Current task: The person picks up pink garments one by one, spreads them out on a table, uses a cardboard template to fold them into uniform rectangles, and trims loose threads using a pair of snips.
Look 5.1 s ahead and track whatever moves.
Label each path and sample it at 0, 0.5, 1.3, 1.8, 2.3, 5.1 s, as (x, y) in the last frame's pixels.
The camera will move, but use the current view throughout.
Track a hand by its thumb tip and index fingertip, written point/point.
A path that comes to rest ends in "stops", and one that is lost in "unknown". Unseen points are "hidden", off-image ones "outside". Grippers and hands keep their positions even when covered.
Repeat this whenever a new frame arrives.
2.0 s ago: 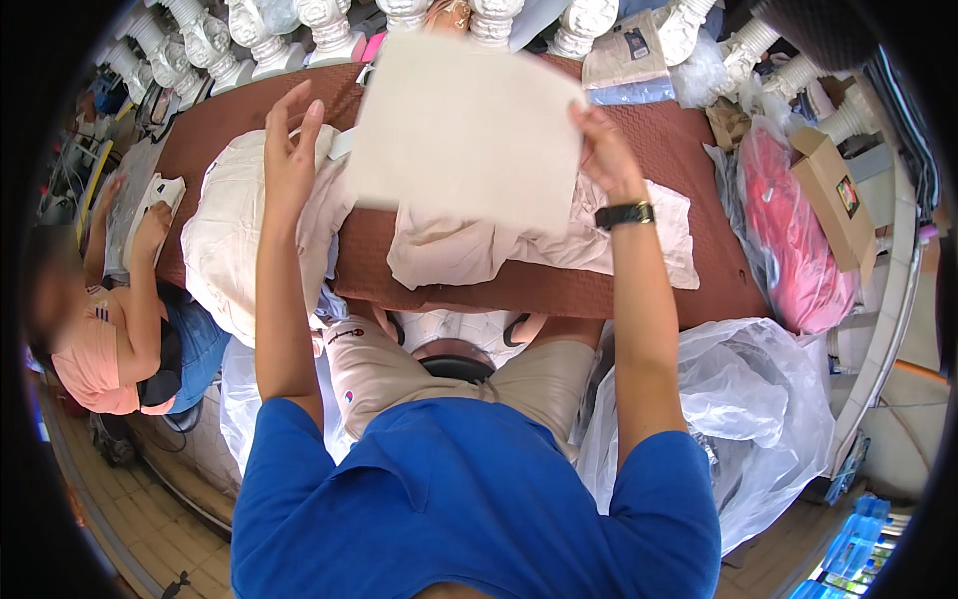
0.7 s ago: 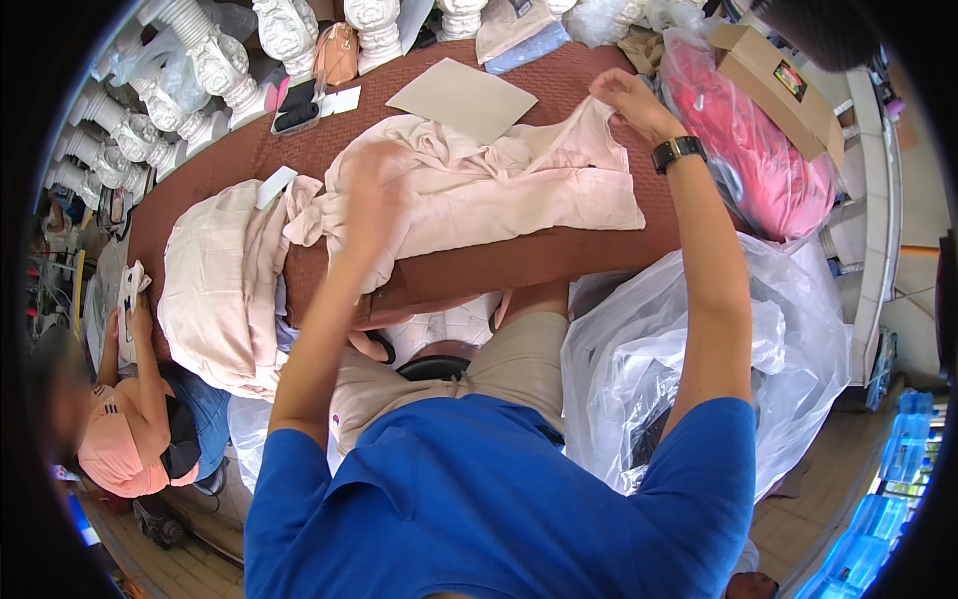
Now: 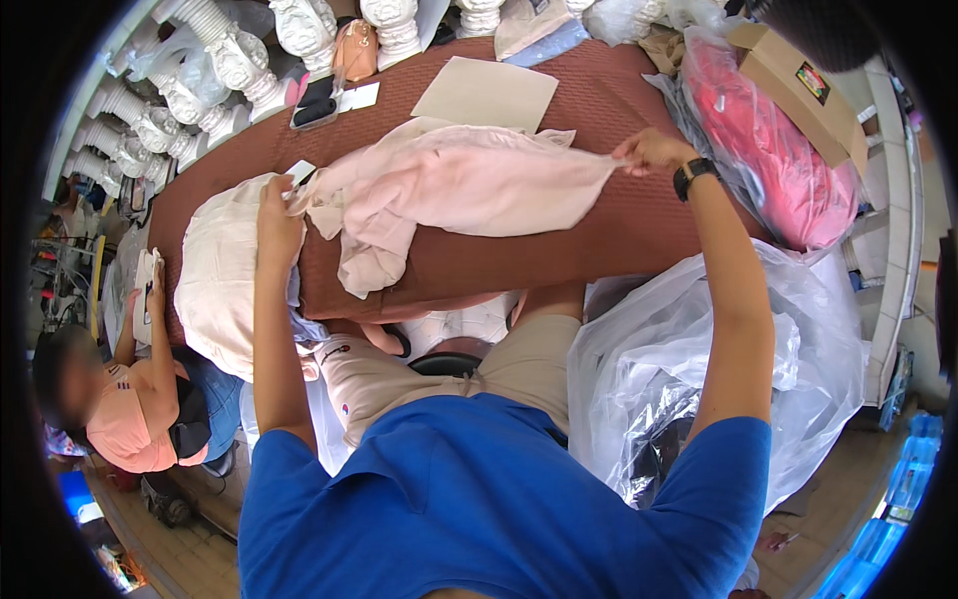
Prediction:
beige cardboard template: (485, 94) (485, 94) (435, 35) (442, 67) stops
pale pink long-sleeved shirt: (457, 187) (466, 184) (447, 195) (445, 191) (440, 186) (445, 60)
left hand: (303, 194)/(298, 179) (381, 180)/(375, 158) (346, 178)/(359, 164) (355, 155)/(345, 150) (309, 172)/(309, 165) unknown
right hand: (629, 158)/(618, 155) (618, 174)/(617, 166) (503, 42)/(513, 38) (530, 176)/(535, 170) (546, 205)/(541, 198) unknown

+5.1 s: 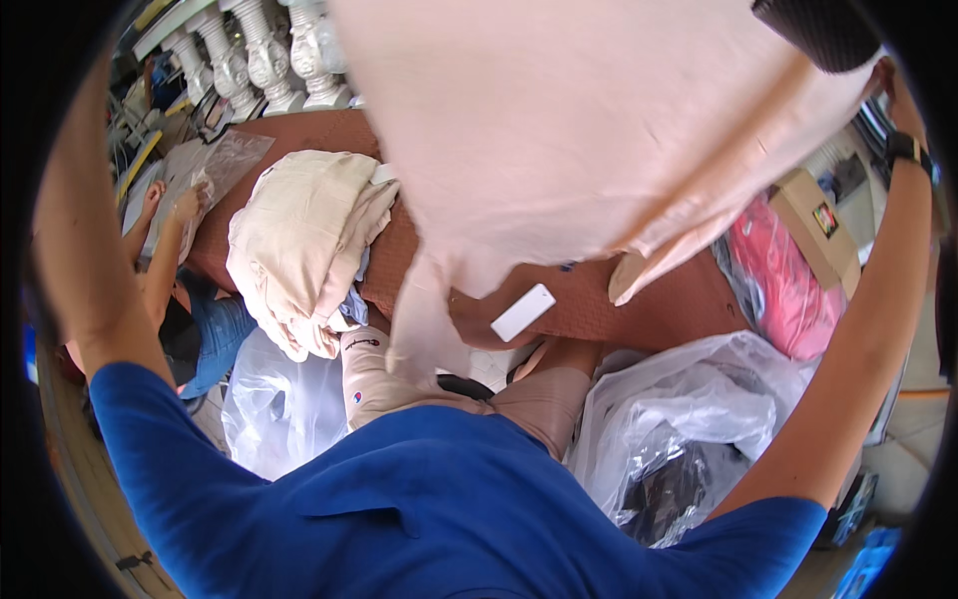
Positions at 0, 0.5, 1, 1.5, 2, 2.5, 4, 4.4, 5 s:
pale pink long-sleeved shirt: (576, 135) (418, 117) (284, 44) (553, 235) (551, 231) (538, 243) (539, 237) (541, 240) (568, 257)
right hand: (860, 47)/(849, 45) (743, 24)/(737, 19) (663, 42)/(655, 31) (646, 148)/(644, 131) (689, 218)/(700, 208) (657, 334)/(666, 331) (523, 232)/(539, 217) (521, 230)/(536, 214) (523, 239)/(537, 217)

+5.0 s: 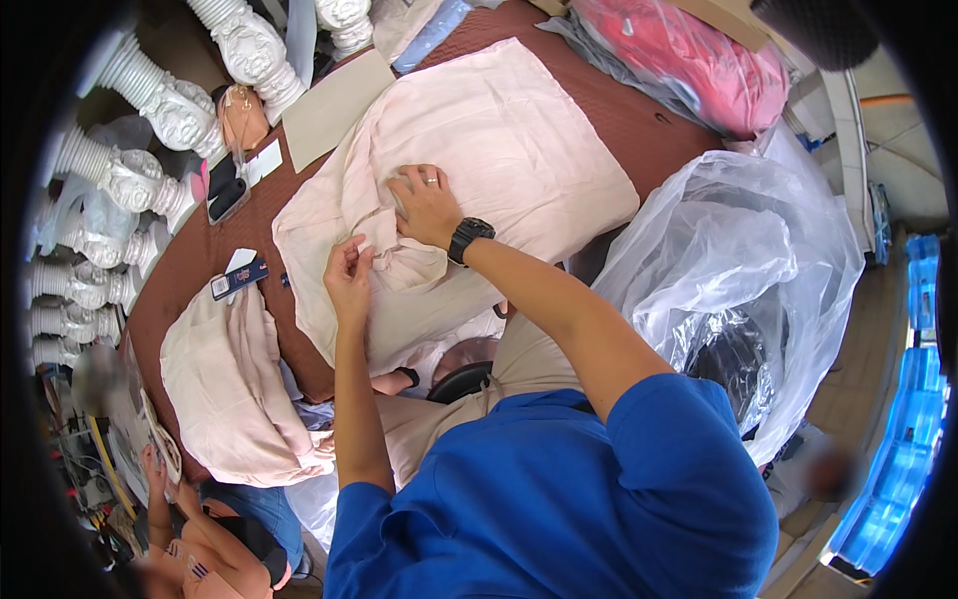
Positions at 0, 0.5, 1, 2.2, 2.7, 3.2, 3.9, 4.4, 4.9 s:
pale pink long-sleeved shirt: (457, 195) (455, 189) (456, 195) (428, 214) (468, 190) (551, 61) (722, 76) (728, 126) (687, 225)
left hand: (370, 249)/(366, 237) (364, 250)/(359, 238) (358, 249)/(358, 237) (284, 333)/(266, 322) (344, 277)/(332, 267) (348, 315)/(332, 301) (355, 313)/(350, 304) (351, 316)/(345, 311) (295, 346)/(285, 343)
right hand: (400, 213)/(394, 182) (396, 213)/(393, 184) (397, 212)/(392, 182) (416, 185)/(413, 159) (357, 268)/(312, 212) outside unknown

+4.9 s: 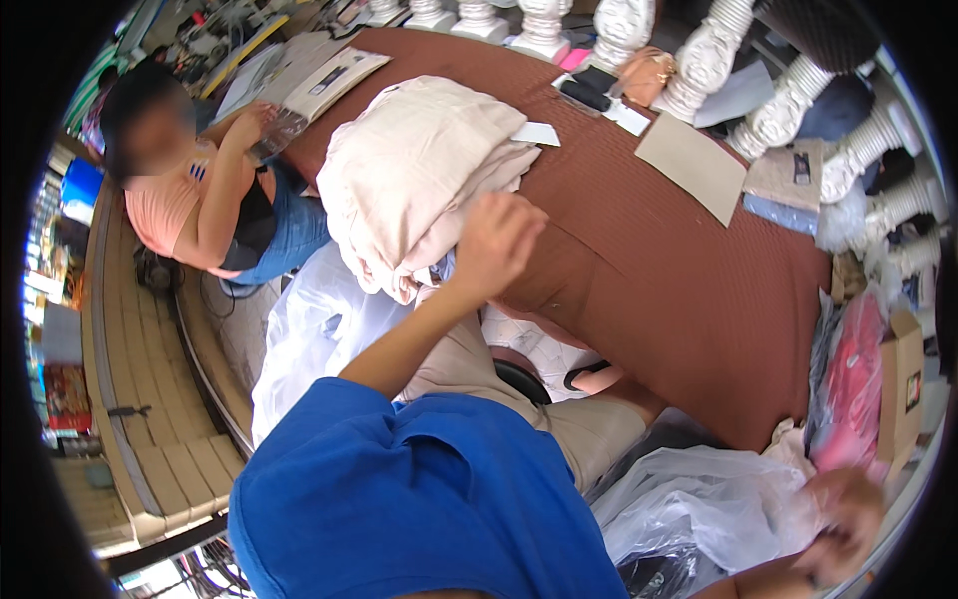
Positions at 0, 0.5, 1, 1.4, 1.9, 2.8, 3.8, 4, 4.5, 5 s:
pale pink long-sleeved shirt: (419, 172) (416, 173) (443, 85) (506, 129) (521, 80) (796, 175) (658, 248) (644, 256) (632, 243) (616, 258)
left hand: (533, 226)/(534, 216) (421, 129)/(413, 133) outside (618, 93)/(611, 80) (487, 166)/(478, 139) (584, 240)/(605, 258) (597, 183)/(593, 186) (588, 166)/(587, 169) (538, 100)/(554, 103) (537, 163)/(544, 147)

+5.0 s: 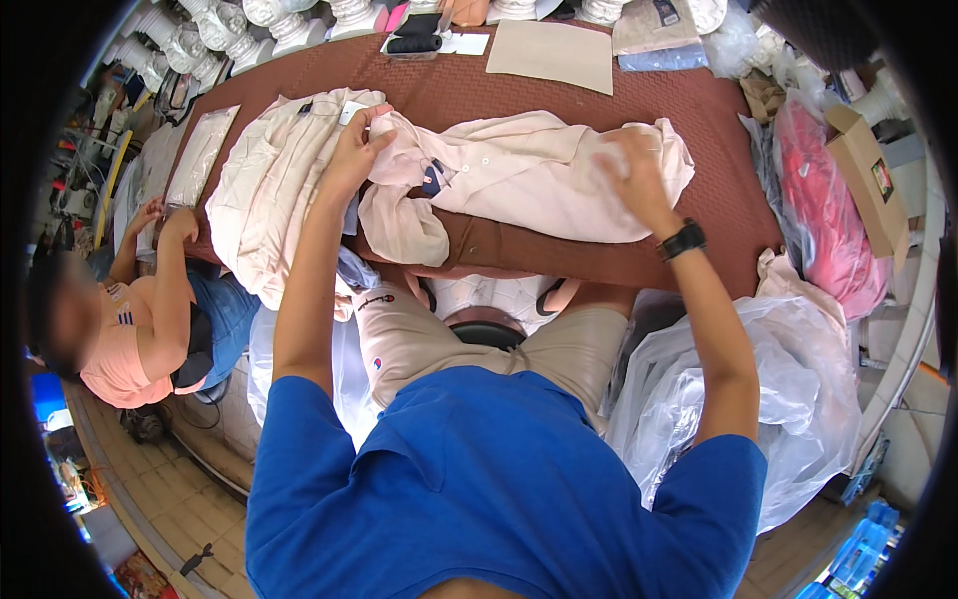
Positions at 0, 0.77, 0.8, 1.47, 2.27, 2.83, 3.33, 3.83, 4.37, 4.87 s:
pale pink long-sleeved shirt: (516, 177) (506, 195) (505, 196) (505, 192) (462, 136) (514, 169) (497, 159) (496, 146) (482, 136) (477, 102)
right hand: (606, 158)/(613, 142) (609, 135)/(608, 143) (603, 137)/(604, 143) (504, 203)/(510, 196) (784, 78)/(778, 83) (610, 172)/(606, 154) (574, 147)/(576, 147) (541, 168)/(551, 166) (578, 89)/(579, 92) (601, 52)/(603, 44)

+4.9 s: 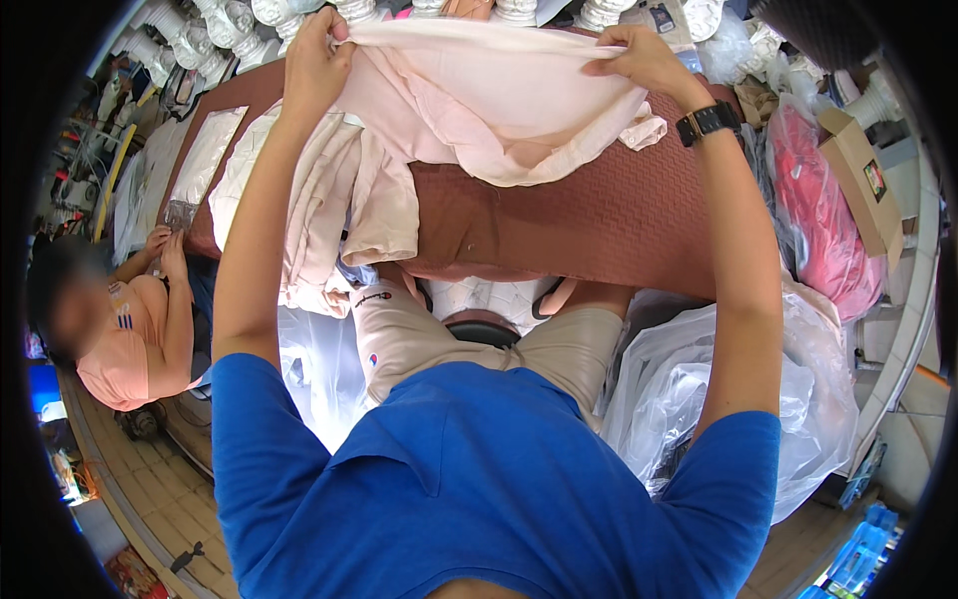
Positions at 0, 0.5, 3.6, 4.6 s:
pale pink long-sleeved shirt: (479, 102) (477, 96) (216, 81) (543, 198)
left hand: (355, 37)/(338, 38) (329, 32)/(325, 32) unknown
right hand: (597, 57)/(599, 50) (651, 78)/(662, 78) outside (684, 177)/(694, 187)

